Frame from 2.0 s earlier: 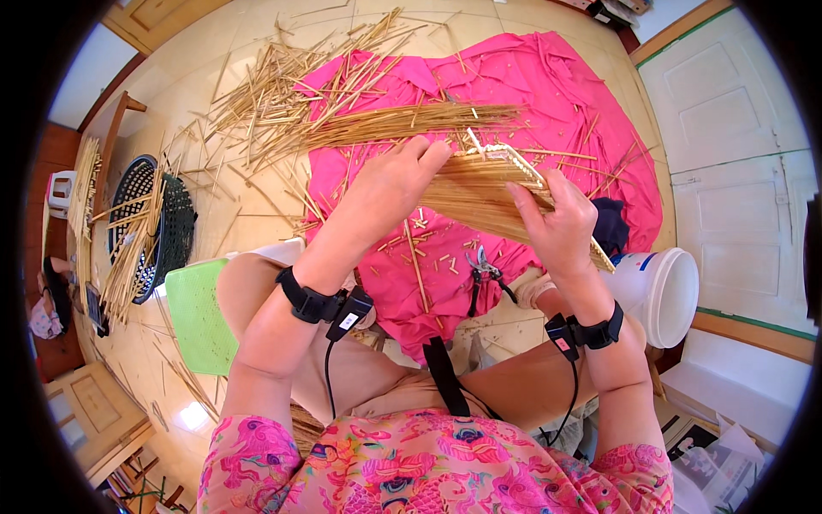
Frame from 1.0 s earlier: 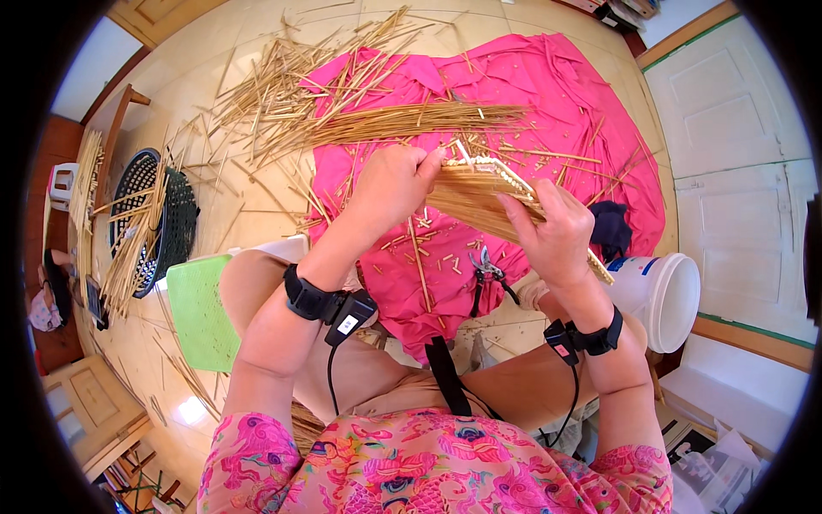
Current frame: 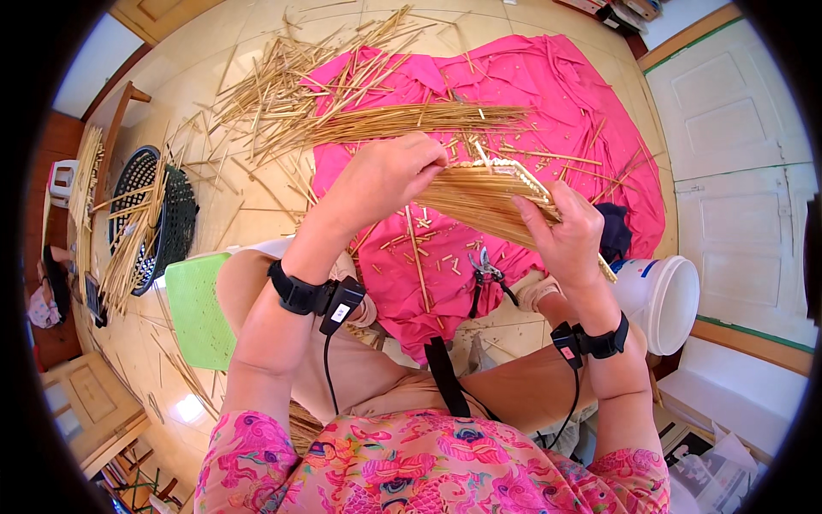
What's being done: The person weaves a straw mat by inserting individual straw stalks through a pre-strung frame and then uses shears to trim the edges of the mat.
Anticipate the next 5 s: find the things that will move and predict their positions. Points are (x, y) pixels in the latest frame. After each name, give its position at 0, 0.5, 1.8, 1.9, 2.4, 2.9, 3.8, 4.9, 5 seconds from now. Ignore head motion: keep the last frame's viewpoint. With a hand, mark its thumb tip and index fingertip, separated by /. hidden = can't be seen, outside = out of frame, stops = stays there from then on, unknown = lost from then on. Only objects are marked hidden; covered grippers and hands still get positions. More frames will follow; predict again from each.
woven straw mat: (483, 202) (486, 204) (441, 226) (429, 220) (412, 217) (390, 212) (398, 224) stops
single straw stalk: hidden hidden hidden hidden hidden hidden (544, 241) (512, 278) (511, 281)
left hand: (433, 169)/(439, 160) (436, 172)/(439, 163) (441, 213)/(444, 215) (442, 220)/(444, 217) (448, 275)/(454, 264) (441, 292)/(446, 280) (432, 258)/(443, 242) (420, 266)/(436, 248) (420, 264)/(436, 248)
right hand: (517, 198)/(542, 196) (516, 199)/(541, 196) (485, 295)/(493, 259) (479, 287)/(485, 253) (508, 221)/(506, 212) (487, 195)/(486, 194) (509, 243)/(507, 243) (472, 277)/(476, 273) (471, 279)/(476, 274)

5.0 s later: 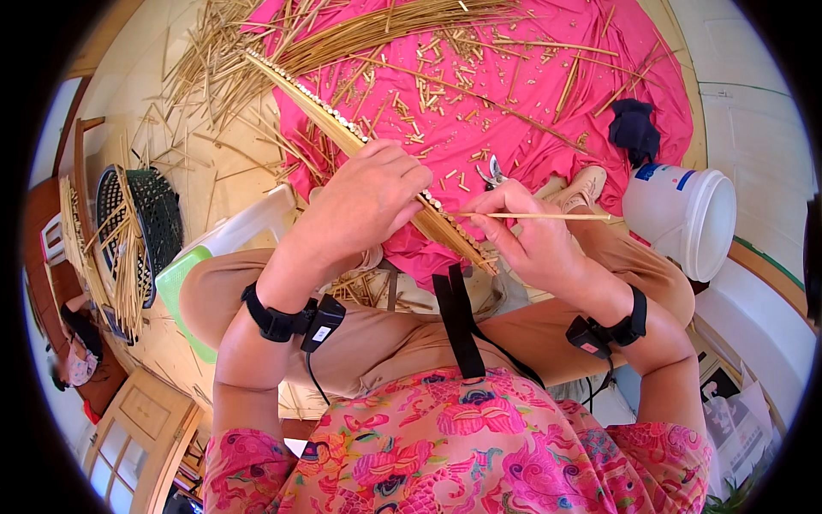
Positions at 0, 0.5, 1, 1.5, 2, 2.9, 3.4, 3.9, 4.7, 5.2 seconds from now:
single straw stalk: (529, 216) (529, 214) (513, 246) (473, 205) (510, 220) (501, 256) (472, 218) (506, 154) (509, 157) (471, 224)
right hand: (476, 218)/(481, 210) (473, 219)/(478, 211) (466, 234)/(469, 225) (474, 210)/(479, 200) (469, 213)/(475, 204) (463, 222)/(473, 215) (453, 212)/(461, 203) (459, 203)/(465, 199) (460, 203)/(468, 205) (453, 222)/(464, 213)

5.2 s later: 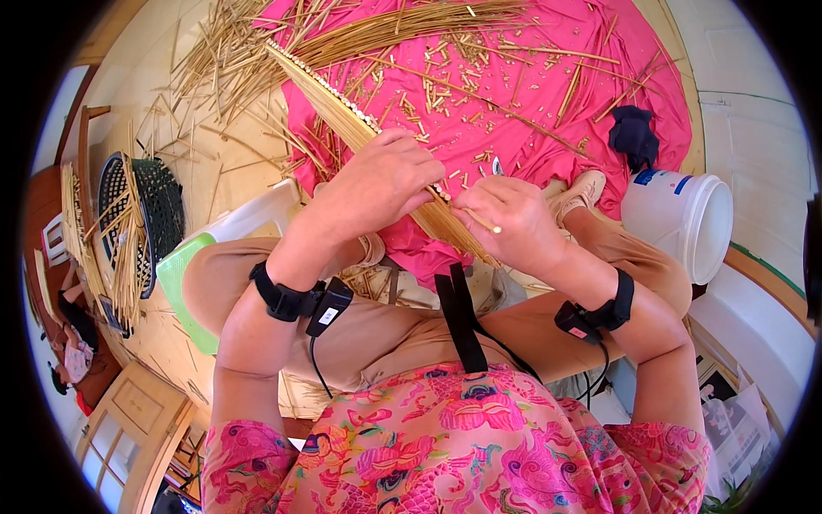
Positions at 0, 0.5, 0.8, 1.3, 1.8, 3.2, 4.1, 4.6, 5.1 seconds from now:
single straw stalk: (477, 216) (506, 170) (516, 169) (511, 166) (484, 204) (529, 183) (474, 215) (496, 194) (452, 128)
left hand: (422, 197)/(437, 179) (420, 198)/(431, 179) (420, 198)/(432, 180) (420, 198)/(434, 178) (420, 197)/(439, 179) (421, 199)/(432, 181) (419, 200)/(434, 181) (417, 201)/(434, 182) (446, 172)/(439, 134)
right hand: (459, 214)/(470, 206) (460, 205)/(463, 200) (467, 201)/(470, 195) (462, 206)/(466, 201) (456, 211)/(463, 206) (468, 198)/(469, 194) (459, 219)/(462, 208) (456, 213)/(461, 204) (498, 185)/(490, 174)

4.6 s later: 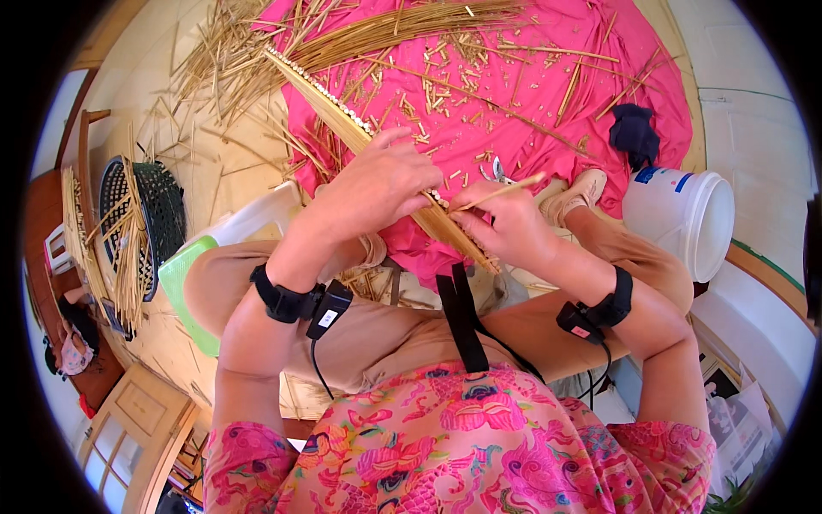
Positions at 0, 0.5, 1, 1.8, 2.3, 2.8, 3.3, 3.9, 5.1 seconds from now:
single straw stalk: (496, 194) (451, 129) (469, 127) (516, 207) (517, 192) (523, 187) (506, 215) (494, 234) (522, 181)
left hand: (417, 202)/(434, 183) (445, 173)/(437, 136) (420, 131)/(419, 135) (428, 205)/(434, 188) stops
right hand: (456, 214)/(461, 205) (498, 185)/(489, 175) (526, 136)/(517, 128) (472, 214)/(476, 206) (472, 209)/(477, 206) (467, 209)/(473, 205) (463, 215)/(473, 207) (460, 216)/(470, 209) (467, 201)/(474, 200)

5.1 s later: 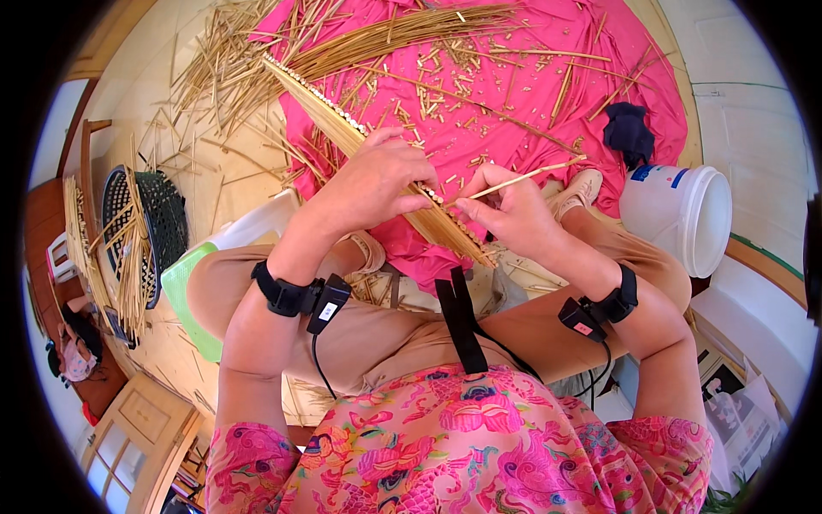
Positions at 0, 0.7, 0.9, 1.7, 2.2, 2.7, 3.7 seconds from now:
single straw stalk: (514, 181) (498, 210) (489, 203) (511, 182) (507, 209) (491, 212) (512, 179)

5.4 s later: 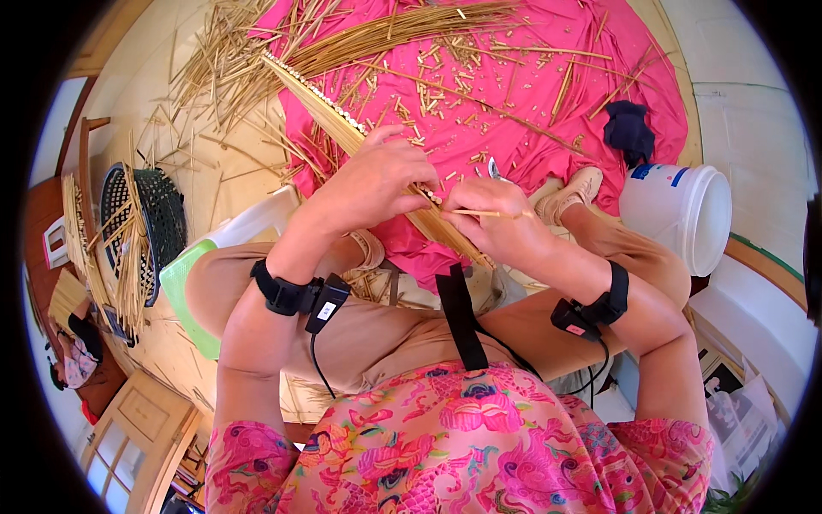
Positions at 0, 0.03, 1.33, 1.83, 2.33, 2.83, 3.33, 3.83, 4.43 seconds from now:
woven straw mat: (369, 159) (369, 159) (374, 159) (371, 161) (371, 161) (370, 160) (369, 161) (362, 173) (345, 170)
single straw stalk: (485, 213) (486, 210) (511, 169) (506, 174) (510, 167) (508, 168) (500, 208) (468, 290) (481, 303)
left hand: (419, 202)/(431, 186) (419, 202)/(431, 186) (416, 207)/(425, 188) (419, 210)/(425, 189) (419, 208)/(426, 188) (420, 209)/(425, 188) (419, 206)/(425, 189) (371, 193)/(351, 144) (362, 192)/(384, 184)
right hand: (446, 216)/(459, 210) (447, 216)/(459, 209) (452, 203)/(460, 204) (456, 207)/(465, 210) (453, 195)/(459, 200) (453, 199)/(457, 201) (451, 215)/(460, 209) (444, 257)/(440, 248) (427, 271)/(421, 258)

